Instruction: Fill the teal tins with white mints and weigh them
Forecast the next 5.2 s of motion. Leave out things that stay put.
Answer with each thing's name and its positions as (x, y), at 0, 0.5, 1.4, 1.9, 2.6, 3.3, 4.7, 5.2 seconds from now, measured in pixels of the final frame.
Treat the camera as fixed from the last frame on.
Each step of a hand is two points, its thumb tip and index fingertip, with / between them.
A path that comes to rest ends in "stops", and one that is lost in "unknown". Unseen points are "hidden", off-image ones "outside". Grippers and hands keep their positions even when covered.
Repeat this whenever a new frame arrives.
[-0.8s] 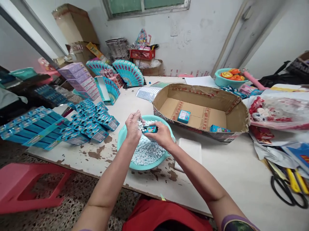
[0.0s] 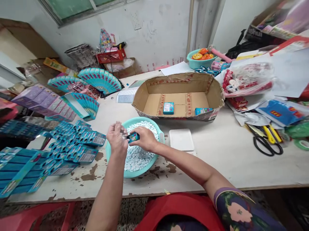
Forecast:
teal mint tin: (133, 137) (136, 139) (149, 130) (179, 134) stops
teal mint tin: (168, 108) (168, 108) (168, 108) (168, 108) (164, 113) (162, 109) (136, 137) (135, 138)
left hand: (121, 121)/(118, 128) (111, 122)/(118, 127) (141, 143)/(140, 136) (144, 141)/(146, 135) (123, 135)/(125, 137) (121, 135)/(127, 134) (115, 121)/(120, 124) (116, 122)/(122, 125)
right hand: (129, 145)/(130, 135) (133, 146)/(134, 135) (154, 133)/(155, 122) (181, 132)/(185, 120) (163, 112)/(164, 106) (158, 103)/(158, 96) (130, 142)/(133, 133) (129, 141)/(132, 133)

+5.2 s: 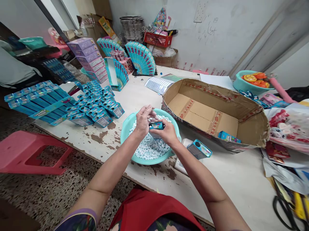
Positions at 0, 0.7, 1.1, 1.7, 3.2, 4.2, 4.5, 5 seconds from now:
teal mint tin: (156, 128) (158, 127) (168, 125) (163, 130) (157, 128) (158, 131) (164, 132) (166, 131)
right hand: (150, 129)/(154, 122) (153, 128)/(158, 121) (166, 125)/(171, 119) (159, 131)/(164, 123) (152, 129)/(156, 122) (154, 134)/(157, 127) (160, 136)/(164, 126) (161, 135)/(166, 126)

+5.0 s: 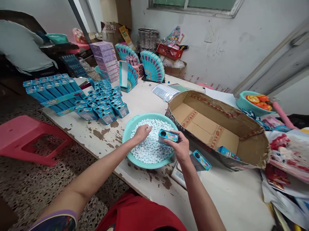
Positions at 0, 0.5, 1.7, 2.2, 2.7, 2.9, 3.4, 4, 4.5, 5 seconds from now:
teal mint tin: (200, 161) (200, 161) (201, 165) (147, 138) (112, 120) stops
teal mint tin: (168, 137) (158, 137) (242, 180) (197, 156) (197, 156) (197, 156) (197, 156) (189, 154) (177, 139) (197, 154)
teal mint tin: (228, 153) (228, 153) (228, 153) (228, 153) (224, 152) (226, 143) (240, 196) (228, 200) stops
left hand: (152, 127)/(150, 131) (150, 111)/(151, 119) (197, 162)/(206, 159) unknown
right hand: (164, 140)/(169, 132) (153, 137)/(158, 131) (257, 185)/(268, 181) (206, 155)/(213, 149) (230, 140)/(232, 142) (228, 141)/(231, 142) (231, 194)/(246, 192) (189, 160)/(194, 152) (180, 143)/(180, 137) (195, 157)/(201, 151)

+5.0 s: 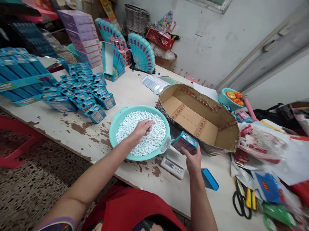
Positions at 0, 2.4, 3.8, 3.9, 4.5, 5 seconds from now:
teal mint tin: (185, 144) (95, 120) stops
teal mint tin: (209, 179) (209, 179) (153, 130) (152, 129) (150, 127) (153, 126)
left hand: (153, 122)/(154, 124) (127, 126)/(125, 118) (139, 109)/(141, 113) unknown
right hand: (183, 146)/(188, 141) (206, 181)/(219, 179) (149, 129)/(154, 123) (147, 129)/(151, 123) (144, 125)/(148, 119) (146, 125)/(150, 118)

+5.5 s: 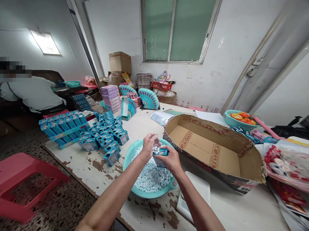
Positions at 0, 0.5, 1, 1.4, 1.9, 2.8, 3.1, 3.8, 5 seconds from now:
teal mint tin: (160, 155) (168, 156) (167, 156) (161, 159) (159, 158) (161, 161) (163, 162) (179, 169) (204, 187)
left hand: (159, 134)/(157, 137) (155, 138)/(155, 140) (157, 158)/(154, 158) (152, 136)/(152, 138) (156, 135)/(153, 141) (159, 137)/(156, 143) (158, 136)/(154, 141) (159, 160)/(158, 156) (148, 158)/(146, 158)
right hand: (156, 155)/(160, 149) (163, 156)/(167, 150) (164, 155)/(169, 149) (156, 158)/(160, 152) (154, 157)/(159, 152) (157, 160)/(161, 154) (158, 161)/(162, 155) (178, 170)/(183, 162) (238, 214)/(243, 212)

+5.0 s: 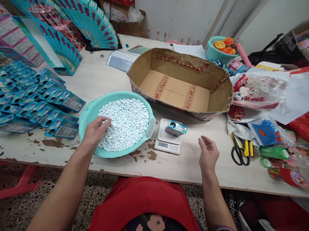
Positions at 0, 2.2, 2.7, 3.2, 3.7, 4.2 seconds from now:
left hand: (111, 121)/(110, 121) (81, 111)/(76, 106) (101, 125)/(96, 119) (104, 126)/(100, 120) (105, 125)/(101, 119) (103, 123)/(102, 120)

